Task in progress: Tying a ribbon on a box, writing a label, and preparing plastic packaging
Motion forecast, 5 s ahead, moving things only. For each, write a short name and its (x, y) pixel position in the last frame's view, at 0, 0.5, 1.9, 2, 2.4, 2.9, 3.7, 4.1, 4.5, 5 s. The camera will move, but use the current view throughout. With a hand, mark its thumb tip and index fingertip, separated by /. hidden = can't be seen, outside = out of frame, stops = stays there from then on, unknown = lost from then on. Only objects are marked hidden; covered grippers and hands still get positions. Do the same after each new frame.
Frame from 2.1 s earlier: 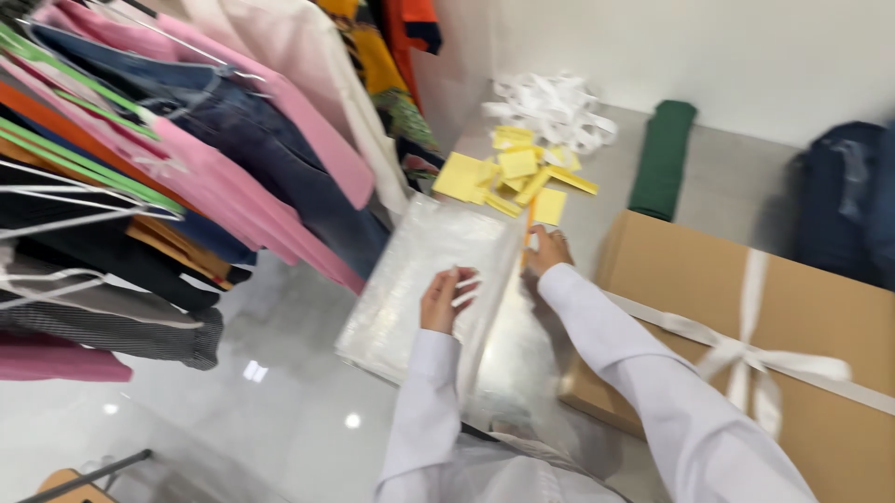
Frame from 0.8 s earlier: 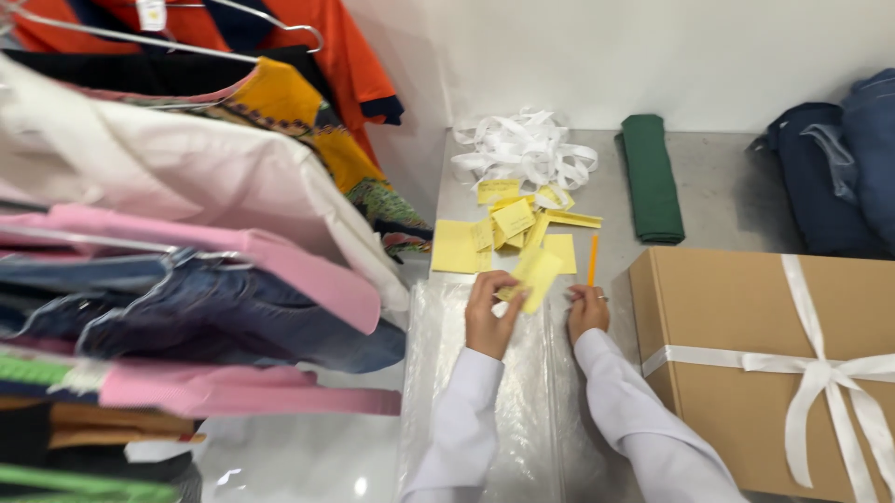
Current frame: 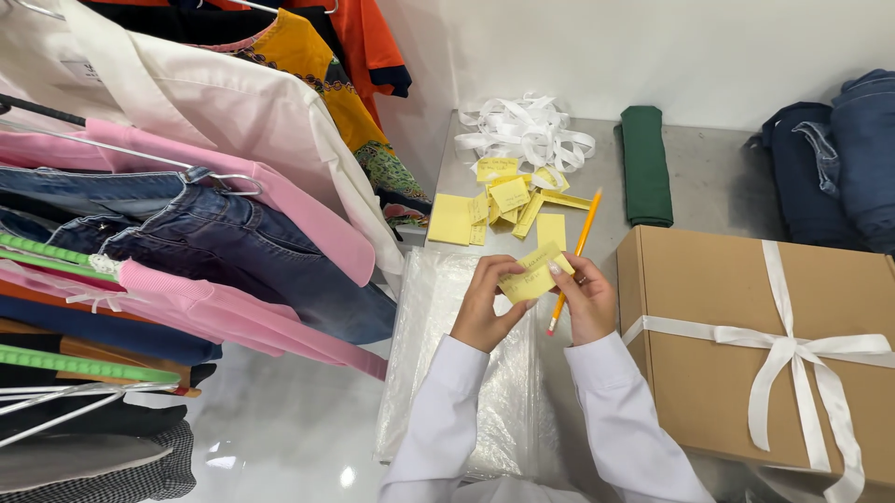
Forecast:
orange pencil: (576, 260) (570, 288) (577, 272) (577, 273) (574, 245) (566, 249) (579, 241) (570, 259) (594, 208) (582, 189)
yellow sticky note with handwriting: (533, 274) (530, 286) (516, 272) (508, 259) (504, 234) (475, 246) stops
folded yellow sticky note: hidden hidden hidden hidden hidden (520, 196) (554, 240) (530, 236) (527, 241) (524, 248)
yellow sticky note label: (510, 194) (510, 194) (510, 194) (510, 194) (510, 194) (510, 194) (510, 194) (510, 194) (510, 194) (541, 214)
narrow yellow written label: (566, 201) (566, 201) (566, 201) (566, 201) (566, 201) (566, 201) (566, 201) (566, 201) (566, 201) (596, 203)
left hand: (531, 303)/(520, 271) (526, 295)/(514, 271) (497, 277)/(494, 265) (490, 267)/(484, 258) (503, 244)/(507, 233) (527, 207)/(523, 210) (537, 245)/(536, 246) (508, 247)/(510, 246) (517, 229)/(513, 223) (540, 232)/(542, 211)
right hand: (552, 268)/(556, 255) (560, 298)/(560, 295) (558, 277)/(560, 269) (559, 270)/(561, 265) (558, 265)/(552, 259) (551, 270)/(545, 265) (554, 245)/(560, 239) (556, 256)/(555, 252) (565, 231)/(567, 214) (556, 213)/(556, 200)

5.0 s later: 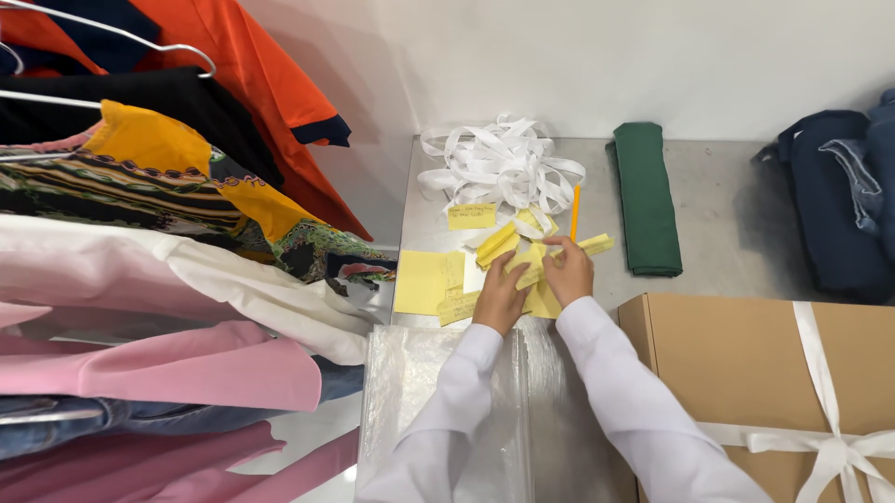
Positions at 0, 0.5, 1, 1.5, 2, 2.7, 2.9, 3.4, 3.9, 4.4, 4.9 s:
orange pencil: (573, 231) (571, 245) (580, 266) (581, 251) (558, 276) (632, 442) (651, 481) outside outside outside outside
yellow sticky note label: (527, 264) (521, 287) (517, 286) (519, 265) (500, 308) (574, 486) outside outside outside outside outside
narrow yellow written label: (590, 246) (581, 263) stops
left hand: (527, 287)/(528, 264) (498, 274)/(488, 264) (493, 280)/(486, 274) (505, 283)/(497, 275) (477, 324)/(493, 326) outside/(592, 495) outside outside outside outside outside
right hand: (544, 259)/(544, 243) (526, 274)/(538, 270) (531, 291)/(545, 291) (542, 272)/(541, 266) (540, 276)/(527, 284) (578, 463)/(595, 476) (595, 500)/outside outside outside outside outside

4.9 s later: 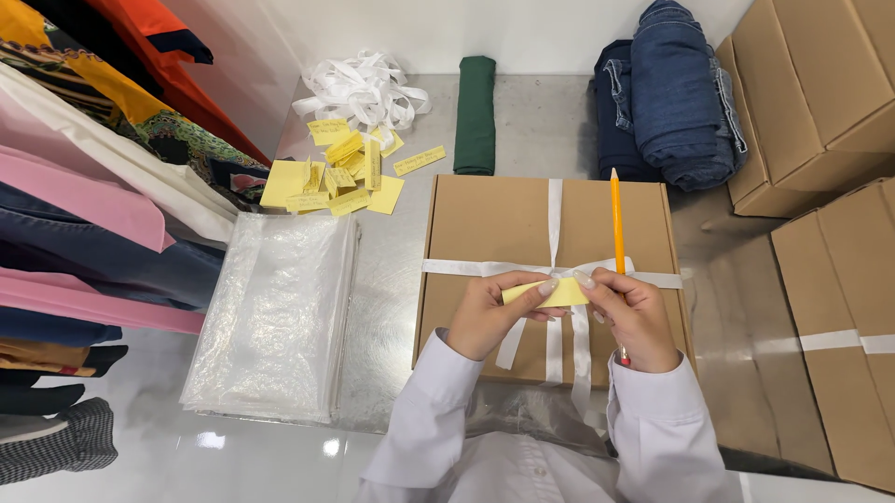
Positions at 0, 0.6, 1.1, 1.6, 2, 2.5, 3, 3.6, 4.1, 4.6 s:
orange pencil: (620, 265) (622, 270) (628, 275) (627, 277) (638, 276) (638, 272) (647, 262) (710, 257) (549, 275) (555, 323)
yellow sticky note label: (545, 292) (552, 297) (556, 306) (559, 317) (570, 313) (566, 302) (574, 302) (608, 278) (481, 301) (464, 322)
left hand: (554, 288)/(559, 280) (568, 296)/(566, 287) (568, 301)/(570, 295) (569, 302)/(574, 306) (576, 309)/(582, 312) (574, 298)/(576, 294) (571, 289)/(572, 301) (483, 261)/(490, 268) (452, 294)/(454, 302) (442, 309)/(438, 313)
right hand: (584, 283)/(581, 298) (587, 286)/(586, 310) (591, 295)/(586, 314) (584, 299)/(580, 315) (594, 297)/(588, 315) (598, 291)/(591, 311) (594, 289)/(589, 306) (655, 276)/(647, 283) (512, 293)/(513, 301) (501, 333)/(540, 324)

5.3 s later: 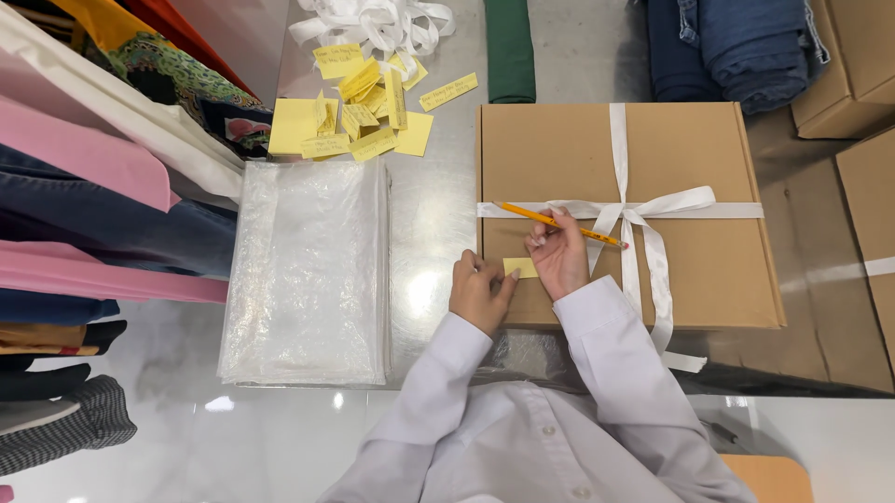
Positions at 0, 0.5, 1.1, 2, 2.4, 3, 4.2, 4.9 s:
orange pencil: (562, 225) (581, 229) (611, 261) (595, 259) (596, 255) (601, 253) (615, 258) (605, 252)
left hand: (516, 275)/(500, 287) (509, 273)/(497, 284) (513, 270)/(500, 282) (515, 266)/(477, 266) stops
right hand: (556, 210)/(551, 213) (541, 218)/(551, 224) (523, 235)/(534, 247) (510, 244)/(519, 260) (510, 244)/(519, 261) (515, 242)/(526, 259) stops

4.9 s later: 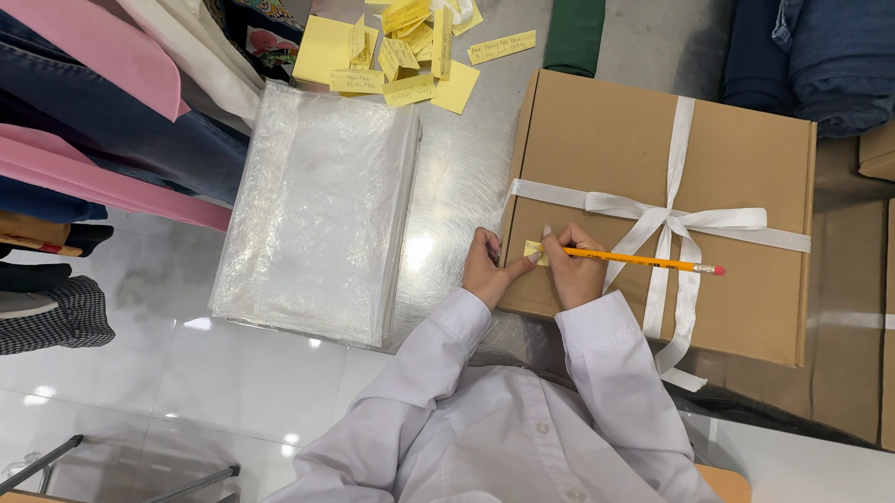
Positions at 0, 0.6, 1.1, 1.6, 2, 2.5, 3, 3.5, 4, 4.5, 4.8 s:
orange pencil: (639, 260) (639, 260) (668, 262) (646, 270) (645, 268) (652, 263) (651, 266) (666, 262) (673, 271) (670, 276) (671, 265)
right hand: (550, 233)/(557, 252) (555, 236)/(561, 254) (576, 229)/(588, 249) (559, 233)/(564, 255) (560, 234)/(567, 256) (563, 236)/(570, 257) (567, 239)/(573, 258) (573, 238)/(581, 258) stops

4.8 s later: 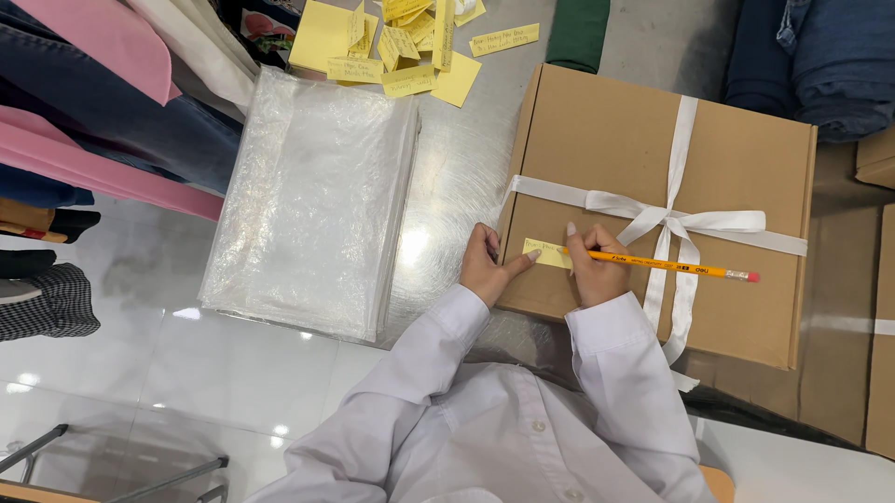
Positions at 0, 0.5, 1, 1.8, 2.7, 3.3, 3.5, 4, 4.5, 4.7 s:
orange pencil: (668, 265) (666, 265) (675, 270) (668, 267) (672, 262) (698, 260) (703, 273) (644, 253) (629, 263) (633, 259)
right hand: (573, 229)/(584, 260) (572, 227)/(582, 258) (572, 227)/(585, 256) (572, 233)/(581, 256) (578, 236)/(585, 255) (598, 225)/(619, 250) (595, 237)/(617, 258) (550, 230)/(563, 248) (543, 232)/(553, 257) (542, 234)/(555, 257)

